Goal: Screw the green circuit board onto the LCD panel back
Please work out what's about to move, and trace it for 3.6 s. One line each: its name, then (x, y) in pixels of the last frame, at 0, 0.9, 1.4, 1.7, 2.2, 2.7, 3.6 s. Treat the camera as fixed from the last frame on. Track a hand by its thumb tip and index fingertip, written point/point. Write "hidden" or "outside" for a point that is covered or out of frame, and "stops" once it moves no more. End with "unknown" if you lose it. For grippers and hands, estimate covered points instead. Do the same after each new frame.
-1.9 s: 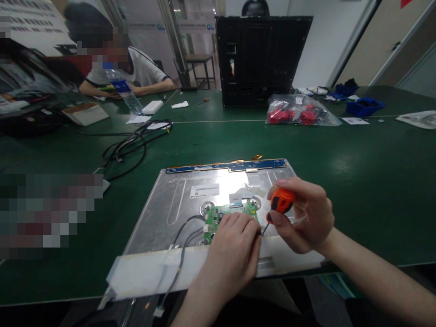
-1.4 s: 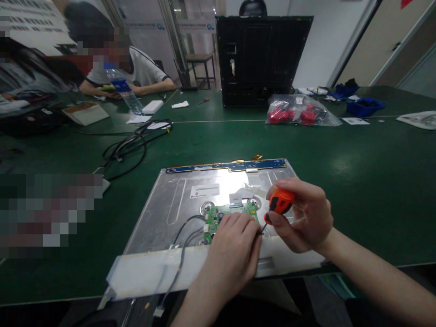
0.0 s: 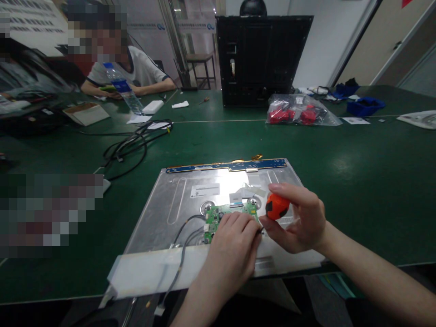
right hand: (264, 218)/(272, 186) (264, 215)/(269, 177) (270, 221)/(265, 184) (267, 217)/(270, 183) (271, 222)/(266, 185) (265, 217)/(274, 187) (266, 218)/(274, 187)

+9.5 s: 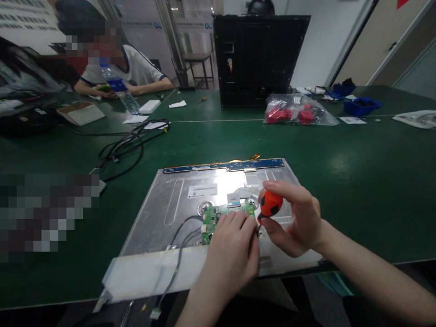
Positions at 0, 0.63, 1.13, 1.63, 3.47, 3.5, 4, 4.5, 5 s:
right hand: (266, 220)/(262, 185) (263, 216)/(262, 184) (266, 218)/(265, 185) (265, 219)/(263, 185) (264, 211)/(264, 178) stops

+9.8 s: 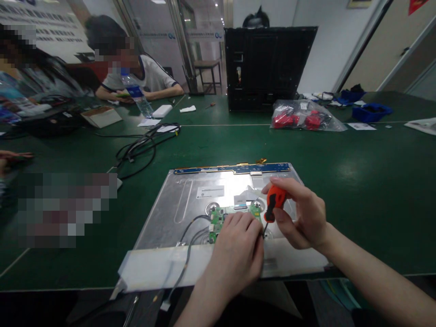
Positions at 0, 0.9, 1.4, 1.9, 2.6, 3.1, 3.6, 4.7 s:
orange and black screwdriver: (274, 203) (280, 205) (279, 203) (277, 204) (278, 206) (284, 209) (284, 208) (276, 206)
right hand: (275, 213)/(269, 183) (267, 213)/(275, 187) (273, 213)/(274, 184) (278, 216)/(273, 184) (279, 221)/(272, 187) (272, 224)/(278, 192) (269, 214)/(280, 192) (275, 217)/(271, 185)

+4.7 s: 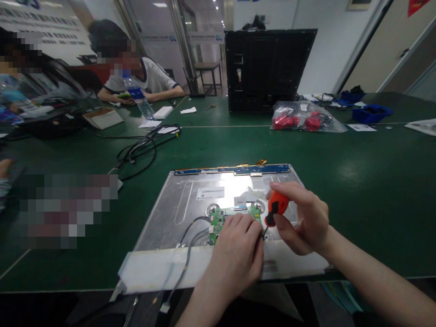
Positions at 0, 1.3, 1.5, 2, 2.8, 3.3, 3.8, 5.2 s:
right hand: (275, 218)/(270, 186) (275, 218)/(269, 187) (273, 216)/(271, 188) (277, 217)/(268, 187) (275, 219)/(271, 189) (277, 225)/(273, 194) (270, 217)/(271, 192) (275, 218)/(272, 185)

